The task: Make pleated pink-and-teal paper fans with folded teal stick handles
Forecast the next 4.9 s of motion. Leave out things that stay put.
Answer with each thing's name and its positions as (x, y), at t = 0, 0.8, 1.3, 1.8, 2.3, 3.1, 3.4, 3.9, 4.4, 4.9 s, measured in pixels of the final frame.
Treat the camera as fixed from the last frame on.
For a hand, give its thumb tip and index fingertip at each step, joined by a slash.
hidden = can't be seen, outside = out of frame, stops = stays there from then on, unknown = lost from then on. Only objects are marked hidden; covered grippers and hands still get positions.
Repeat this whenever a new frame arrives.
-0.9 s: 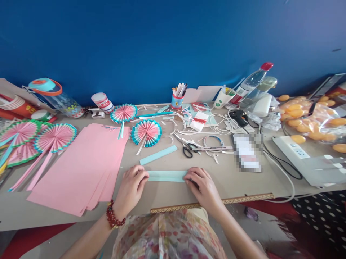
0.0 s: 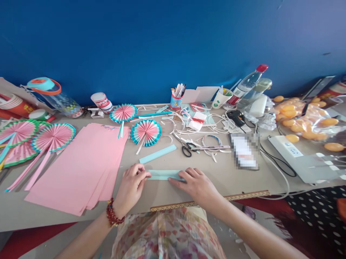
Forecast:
left hand: (144, 176)/(150, 176) (159, 207)/(158, 176) (163, 211)/(164, 179) (160, 205)/(165, 180) (168, 201)/(168, 178) (151, 180)/(152, 183) (146, 178)/(146, 181) (144, 177)/(144, 179) stops
right hand: (185, 184)/(171, 180) (185, 184)/(172, 180) (189, 185)/(173, 179) (198, 180)/(188, 171) (177, 190)/(171, 188) (177, 177)/(175, 178) (177, 173)/(177, 176) (177, 173)/(179, 175) stops

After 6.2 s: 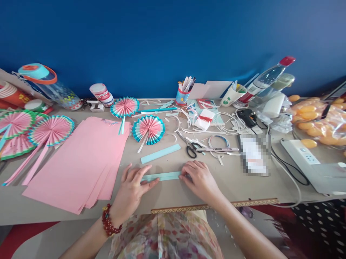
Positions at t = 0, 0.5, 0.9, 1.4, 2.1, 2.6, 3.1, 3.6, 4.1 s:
left hand: (139, 182)/(160, 179) (143, 181)/(161, 179) (142, 181)/(160, 179) (143, 181)/(160, 180) (142, 190)/(150, 184) (151, 180)/(155, 181) (148, 174)/(149, 176) (164, 194)/(169, 174) (174, 211)/(172, 174)
right hand: (182, 174)/(184, 177) (174, 183)/(163, 180) (190, 184)/(179, 178) (173, 199)/(166, 180) (170, 189)/(163, 178) (173, 178)/(173, 180) (174, 170)/(175, 173) (178, 170)/(177, 172) (180, 192)/(178, 172)

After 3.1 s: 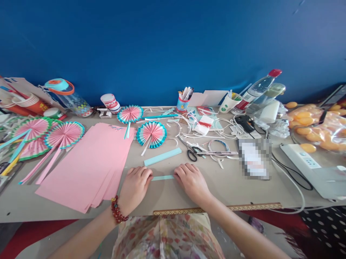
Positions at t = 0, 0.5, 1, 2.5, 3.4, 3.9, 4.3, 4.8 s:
teal paper strip: (163, 178) (164, 177) (167, 177) (170, 155) (158, 152) stops
teal paper strip: (163, 157) (163, 157) (163, 157) (162, 152) (170, 178) stops
left hand: (151, 176)/(152, 178) (166, 194)/(171, 176) (175, 212)/(174, 176) (157, 179)/(159, 162) (161, 182)/(162, 186) (154, 181)/(155, 184) (151, 180)/(149, 182) (150, 180)/(148, 183)
right hand: (176, 172)/(177, 175) (179, 173)/(179, 175) (182, 194)/(179, 174) (189, 158)/(183, 159) (181, 182)/(181, 185) (188, 184)/(186, 186) (190, 181)/(191, 185) (190, 180)/(192, 184)

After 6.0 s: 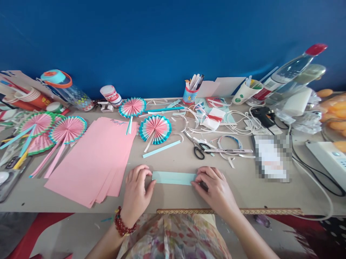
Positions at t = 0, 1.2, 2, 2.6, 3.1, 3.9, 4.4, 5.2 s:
teal paper strip: (173, 178) (174, 178) (173, 178) (171, 178) (177, 178) (172, 184) (167, 184) (169, 178)
left hand: (151, 179)/(151, 177) (149, 181)/(162, 178) (153, 184)/(174, 182) (149, 197)/(161, 183) (172, 221)/(176, 185) (172, 191)/(173, 181) (164, 182)/(172, 182) (155, 182)/(156, 185)
right hand: (196, 180)/(199, 184) (195, 180)/(197, 182) (190, 187)/(177, 184) (190, 187)/(177, 184) (200, 192)/(187, 185) (187, 209)/(173, 205) (178, 182)/(175, 181) (185, 178)/(184, 181)

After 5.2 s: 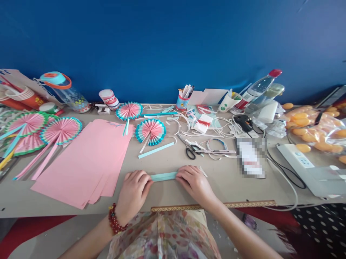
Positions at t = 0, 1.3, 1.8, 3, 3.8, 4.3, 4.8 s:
left hand: (150, 180)/(151, 183) (149, 179)/(147, 183) (149, 179)/(146, 183) (142, 180)/(137, 179) (142, 183)/(159, 180) (147, 189)/(160, 182) (144, 187)/(159, 182)
right hand: (178, 176)/(177, 179) (182, 175)/(184, 177) (182, 175)/(185, 177) (182, 174)/(185, 177) (182, 174)/(184, 177) (183, 175)/(179, 172) (174, 183)/(162, 180)

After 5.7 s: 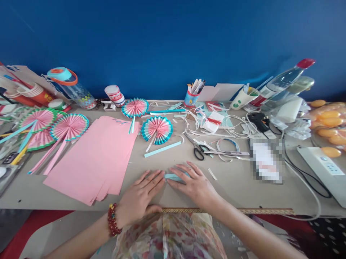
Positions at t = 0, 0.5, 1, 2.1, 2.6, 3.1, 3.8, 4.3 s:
left hand: (160, 206)/(166, 181) (161, 213)/(167, 180) (162, 200)/(167, 181) (150, 175)/(152, 176) (175, 212)/(178, 177) (160, 205)/(162, 176) (146, 194)/(148, 176) (152, 176)/(157, 166)
right hand: (179, 185)/(168, 181) (189, 189)/(182, 180) (185, 184)/(182, 180) (185, 170)/(191, 172) (189, 174)/(187, 171) (191, 189)/(185, 173) (196, 181)/(186, 174) (191, 174)/(189, 177)

